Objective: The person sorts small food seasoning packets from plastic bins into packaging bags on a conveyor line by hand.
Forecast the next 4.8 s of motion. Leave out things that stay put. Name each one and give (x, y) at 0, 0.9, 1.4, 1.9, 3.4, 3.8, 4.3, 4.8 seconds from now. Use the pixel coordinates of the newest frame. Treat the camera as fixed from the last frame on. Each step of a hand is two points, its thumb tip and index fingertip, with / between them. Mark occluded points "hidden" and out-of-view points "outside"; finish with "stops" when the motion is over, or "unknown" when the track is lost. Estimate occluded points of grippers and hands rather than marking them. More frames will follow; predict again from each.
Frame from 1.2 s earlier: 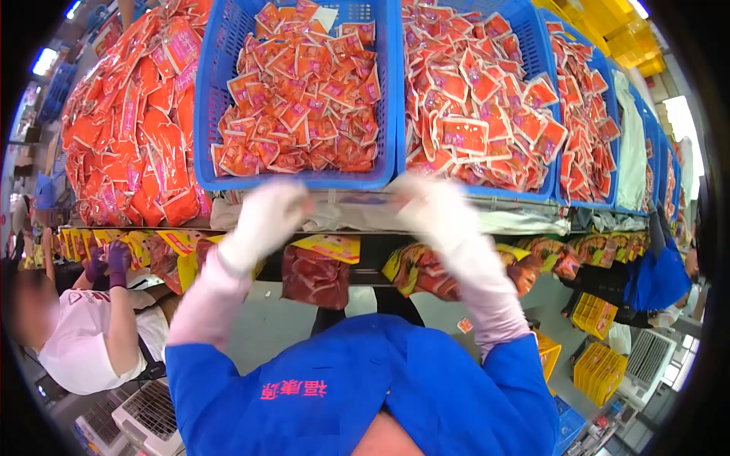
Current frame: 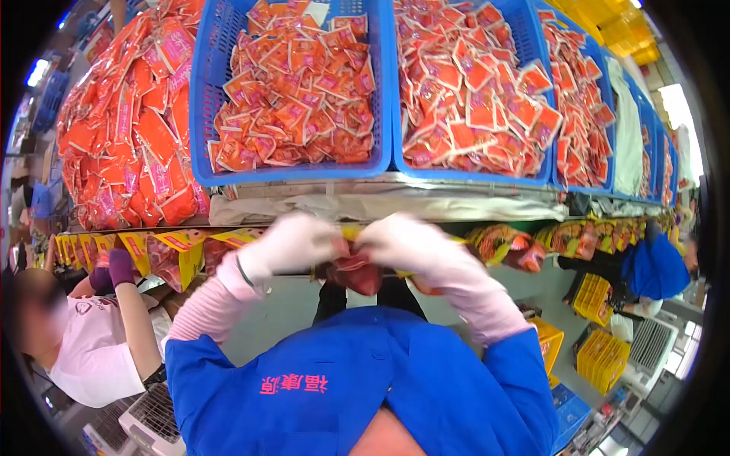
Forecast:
small orange seasoning packets: hidden (360, 267) (289, 274) (251, 288) hidden hidden hidden hidden
red white-edged seasoning packets: (470, 137) (471, 177) hidden hidden hidden hidden hidden hidden
small orange seasoning packets: hidden hidden hidden hidden hidden (333, 145) (339, 222) hidden
red white-edged seasoning packets: hidden hidden (429, 147) (429, 147) (429, 147) (415, 152) (444, 194) (321, 259)
yellow and red packaging bag: (355, 264) (249, 263) (249, 263) (249, 263) hidden hidden hidden hidden
yellow and red packaging bag: (431, 274) (431, 274) (326, 287) (308, 258) hidden hidden hidden hidden
yellow and red packaging bag: hidden hidden (491, 289) (491, 289) (491, 289) (491, 289) (491, 289) (330, 284)
left hand: (339, 248)/(334, 244) (340, 250)/(337, 247) (285, 273)/(284, 263) (253, 284)/(250, 280) (311, 45)/(292, 29) (324, 154)/(328, 139) (340, 208)/(346, 204) (314, 272)/(315, 259)
right hand: (375, 254)/(366, 248) (460, 171)/(455, 151) (332, 273)/(329, 264) (313, 277)/(315, 274) (447, 150)/(457, 129) (420, 155)/(415, 119) (440, 191)/(441, 166) (330, 260)/(332, 254)

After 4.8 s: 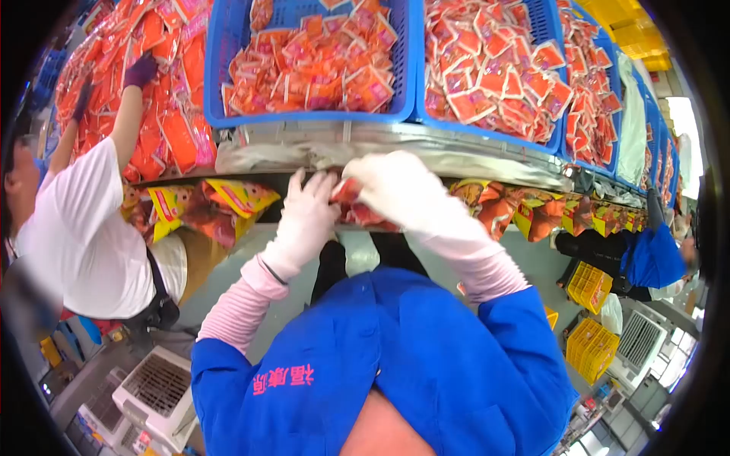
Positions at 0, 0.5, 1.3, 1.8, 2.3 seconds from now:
red white-edged seasoning packet: (470, 105) (470, 105) (414, 178) hidden hidden
yellow and red packaging bag: (363, 210) (348, 181) (228, 182) stops
yellow and red packaging bag: (479, 203) (479, 203) (411, 228) (357, 205) (326, 199)
left hand: (333, 212)/(334, 198) (322, 185)/(314, 179) (399, 238)/(402, 209) (333, 199)/(332, 195) (320, 89)/(322, 80)
right hand: (357, 192)/(358, 187) (357, 205)/(353, 204) (434, 198)/(440, 191) (363, 208)/(365, 203) (503, 170)/(506, 165)

